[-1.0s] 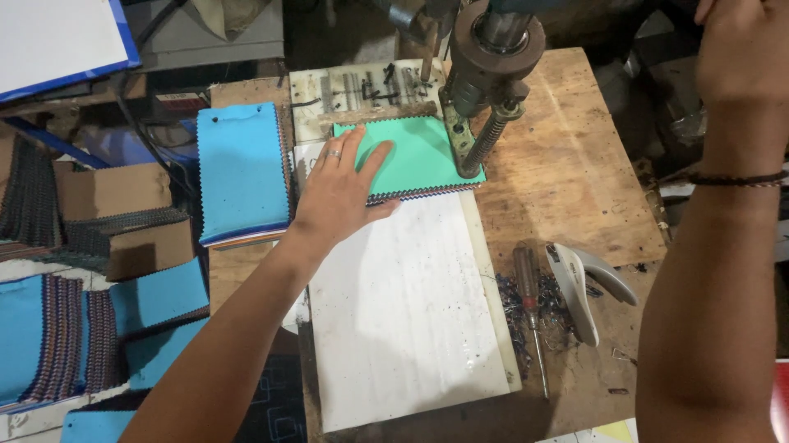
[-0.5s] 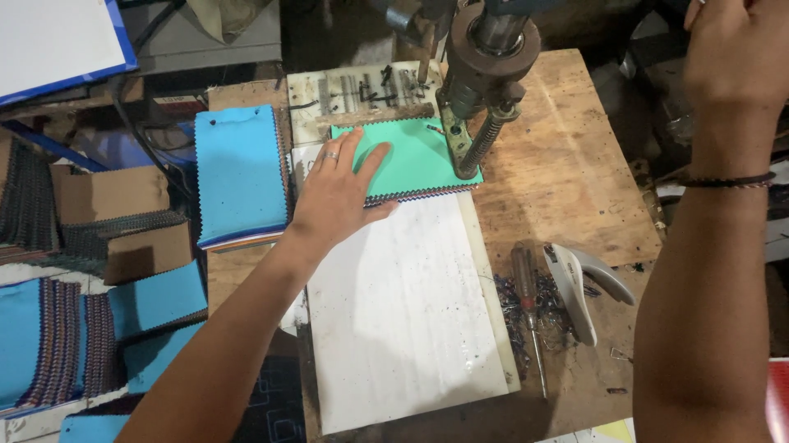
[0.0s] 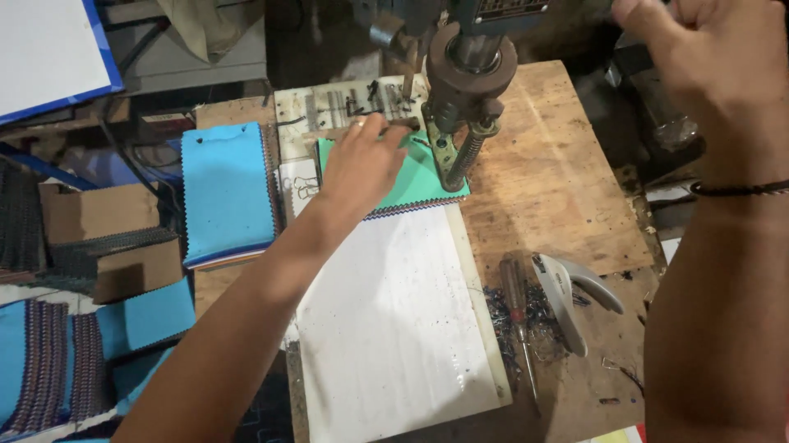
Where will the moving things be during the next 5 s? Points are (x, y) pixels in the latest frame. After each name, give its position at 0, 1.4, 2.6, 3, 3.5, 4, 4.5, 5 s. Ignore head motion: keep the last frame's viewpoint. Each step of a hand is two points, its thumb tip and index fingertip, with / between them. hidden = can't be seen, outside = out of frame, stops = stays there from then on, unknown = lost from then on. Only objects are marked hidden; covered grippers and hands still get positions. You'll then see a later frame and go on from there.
metal drill press lever handle: hidden (638, 19) (623, 19) (620, 22) (616, 25) (612, 27) (608, 28) (606, 28)
left hand: (405, 155)/(402, 134) (363, 191)/(347, 155) stops

